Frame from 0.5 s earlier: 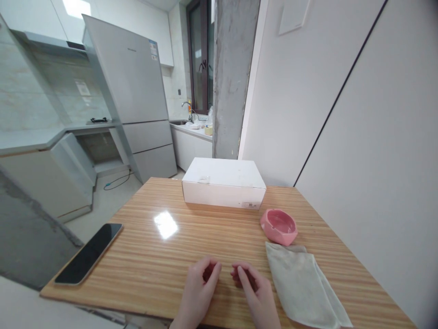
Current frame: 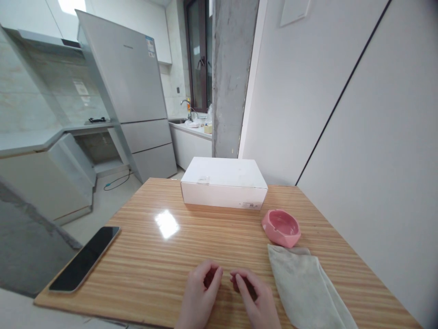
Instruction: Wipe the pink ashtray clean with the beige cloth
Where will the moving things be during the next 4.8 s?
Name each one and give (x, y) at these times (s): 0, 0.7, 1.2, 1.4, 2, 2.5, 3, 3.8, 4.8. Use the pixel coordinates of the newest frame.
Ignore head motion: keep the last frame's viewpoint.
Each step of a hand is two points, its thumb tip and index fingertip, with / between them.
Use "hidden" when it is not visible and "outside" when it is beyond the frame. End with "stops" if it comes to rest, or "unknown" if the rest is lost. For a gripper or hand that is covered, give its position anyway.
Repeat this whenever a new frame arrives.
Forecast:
left hand: (222, 268)/(223, 280) (223, 268)/(225, 280) (223, 271)/(225, 280) (223, 270)/(225, 279) (222, 269)/(225, 279) (223, 268)/(226, 277) (223, 269)/(226, 278) (224, 272)/(225, 281) (289, 250)/(267, 206)
right hand: (235, 276)/(229, 277) (234, 276)/(228, 276) (234, 276)/(227, 273) (234, 275)/(227, 274) (235, 277)/(227, 274) (235, 275)/(228, 274) (236, 275)/(228, 275) (235, 276)/(228, 277) (247, 276)/(245, 301)

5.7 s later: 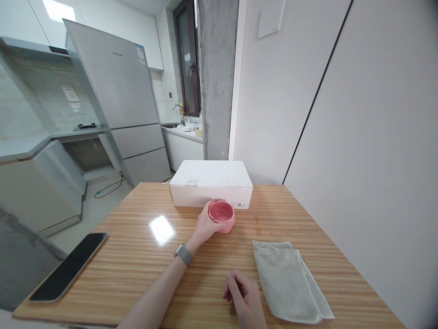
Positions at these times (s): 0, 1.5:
pink ashtray: (221, 216) (139, 215)
left hand: (228, 226)/(217, 202) (150, 214)/(128, 208)

